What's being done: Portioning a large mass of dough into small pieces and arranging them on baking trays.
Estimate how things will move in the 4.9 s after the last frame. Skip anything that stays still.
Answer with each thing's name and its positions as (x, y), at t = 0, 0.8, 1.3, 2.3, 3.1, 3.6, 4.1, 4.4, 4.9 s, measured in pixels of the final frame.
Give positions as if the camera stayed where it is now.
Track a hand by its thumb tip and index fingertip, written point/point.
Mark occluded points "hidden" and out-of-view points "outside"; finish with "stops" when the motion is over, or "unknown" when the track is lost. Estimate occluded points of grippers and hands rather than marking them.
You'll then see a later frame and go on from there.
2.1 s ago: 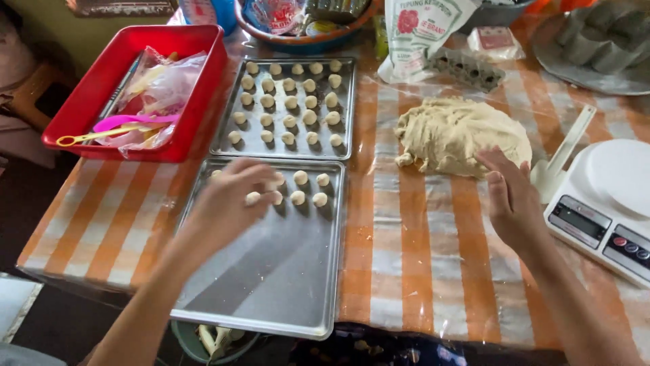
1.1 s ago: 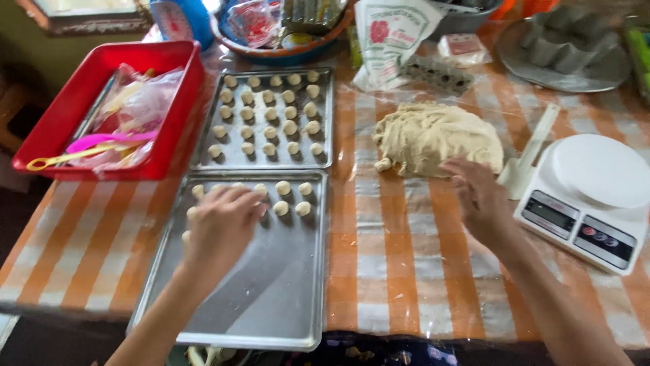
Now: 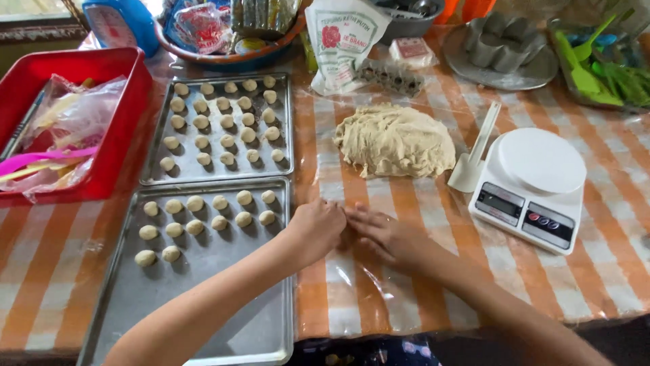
left hand: (334, 230)/(334, 222) (337, 246)/(331, 222) (338, 259)/(331, 222) (342, 258)/(326, 238) (336, 261)/(327, 235) (336, 260)/(326, 235) (334, 255)/(327, 233) stops
right hand: (361, 241)/(348, 224) (341, 243)/(335, 212) (363, 243)/(350, 219) (350, 204)/(343, 173) (334, 202)/(331, 171) (338, 203)/(328, 177) (328, 201)/(319, 177) (362, 197)/(357, 165) (351, 204)/(343, 177)

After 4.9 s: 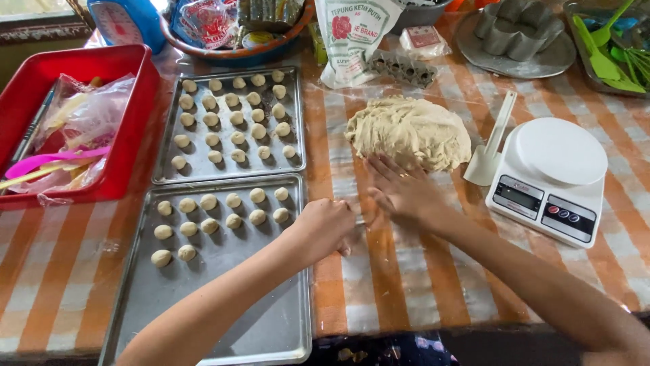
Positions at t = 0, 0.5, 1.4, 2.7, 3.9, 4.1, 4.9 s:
small round dough ball: hidden hidden hidden hidden (212, 228) (210, 244) (209, 250)
left hand: (351, 248)/(341, 228) (368, 237)/(368, 232) (415, 180)/(419, 160) (376, 160)/(423, 180) (219, 231)/(230, 221) (212, 248)/(219, 244) (206, 266)/(210, 234)
right hand: (367, 197)/(358, 170) (434, 169)/(407, 164) (411, 184)/(407, 166) (398, 235)/(386, 187) (426, 190)/(409, 179) stops

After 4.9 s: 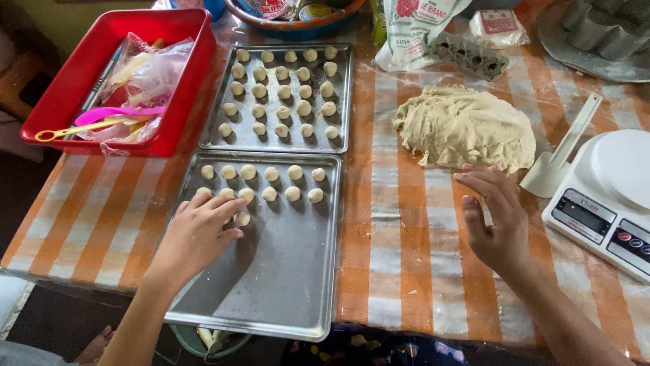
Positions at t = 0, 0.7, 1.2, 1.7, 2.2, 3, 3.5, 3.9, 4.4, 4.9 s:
white plastic spatula: (564, 147) (564, 147) (559, 149) (546, 144) (627, 76) (551, 110) (560, 111) (564, 109) (496, 121) (531, 110)
left hand: (238, 232)/(245, 202) (264, 228)/(268, 207) (472, 178)/(493, 174) (467, 167)/(464, 176) (478, 175)/(496, 157) (462, 175)/(464, 179) (447, 189)/(463, 165) (446, 186)/(446, 177) (441, 176)/(436, 178) outside
right hand: (470, 195)/(458, 182) (528, 182)/(517, 175) (565, 146)/(572, 137) (545, 132)/(555, 112) (602, 79)/(615, 75) (500, 141)/(509, 143) (507, 145)/(519, 135) (497, 143)/(510, 146) (475, 155)/(482, 144) (489, 142)/(504, 140)

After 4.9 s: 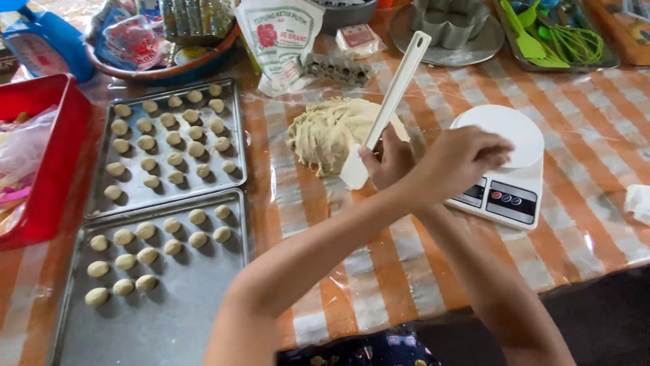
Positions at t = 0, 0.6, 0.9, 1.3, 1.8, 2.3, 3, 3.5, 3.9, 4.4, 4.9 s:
white plastic spatula: (385, 112) (385, 113) (381, 112) (379, 114) (380, 113) (380, 115) (397, 112) (400, 105) (402, 120) (407, 125) (402, 127)
left hand: (498, 154)/(509, 150) (497, 148)/(513, 144) (486, 186)/(498, 190) (496, 199)/(491, 194) (510, 191)/(518, 193) (507, 200)/(511, 206) (373, 150)/(377, 152) (442, 128)/(452, 129) (491, 147)/(503, 152) (359, 167)/(364, 167) (280, 237)/(280, 229)
right hand: (363, 146)/(375, 141) (360, 146)/(374, 143) (358, 149)/(371, 145) (359, 154)/(370, 148) (355, 152)/(366, 145) (355, 155)/(365, 144) (384, 145)/(389, 138) (381, 143)/(387, 126) (398, 147)/(398, 124) stops

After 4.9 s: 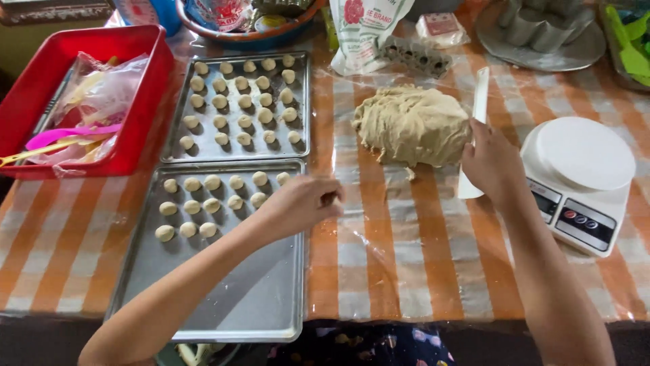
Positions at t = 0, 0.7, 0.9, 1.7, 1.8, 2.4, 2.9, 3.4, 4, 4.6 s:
white plastic spatula: (476, 127) (522, 76) (531, 81) (487, 101) (476, 105) (514, 95) (483, 102) (485, 101) (480, 103) (501, 96)
left hand: (337, 213)/(337, 206) (418, 168)/(425, 157) (430, 167)/(435, 156) (419, 173)/(422, 173) (415, 178)/(419, 175) (417, 176)/(412, 171) (405, 181)/(402, 170) (409, 181)/(403, 177) (410, 186)/(399, 180) (407, 193)/(399, 171)
right hand: (470, 145)/(471, 120) (483, 113)/(501, 102) (483, 112)/(501, 99) (452, 140)/(454, 135) (449, 146)/(453, 142) (454, 130)/(455, 130) (447, 148)/(458, 160) (450, 143)/(457, 146) (433, 146)/(442, 155) (447, 139)/(457, 146)

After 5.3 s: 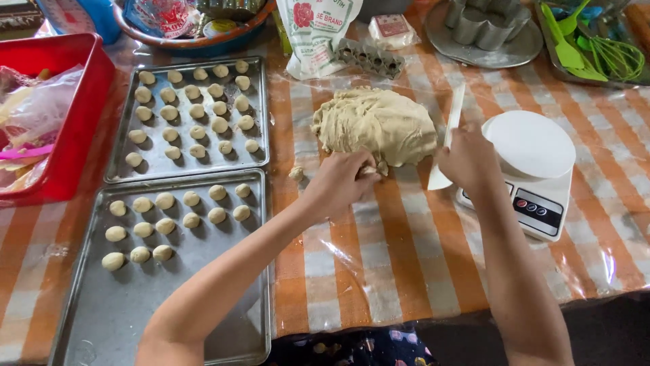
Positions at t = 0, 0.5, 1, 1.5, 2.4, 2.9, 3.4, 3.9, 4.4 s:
white plastic spatula: (449, 137) (450, 145) (450, 145) (450, 145) (450, 145) (450, 145) (456, 117) (438, 84) (450, 94)
small rough dough piece: (368, 171) (438, 156) (531, 136) (531, 136) (319, 169) (318, 170) (318, 170) hidden hidden
left hand: (371, 179)/(374, 169) (393, 190)/(386, 165) (355, 204)/(362, 189) (319, 221)/(329, 222) (320, 234)/(332, 212) (320, 228)/(333, 211) (372, 181)/(378, 173) (355, 176)/(365, 176) (348, 177)/(353, 172)
right hand: (441, 150)/(449, 125) (482, 120)/(470, 114) (576, 134)/(561, 112) (563, 131)/(548, 118) (320, 180)/(319, 164) (407, 137)/(412, 121) (450, 125)/(457, 109) (405, 115)/(397, 114) (401, 131)/(398, 120)

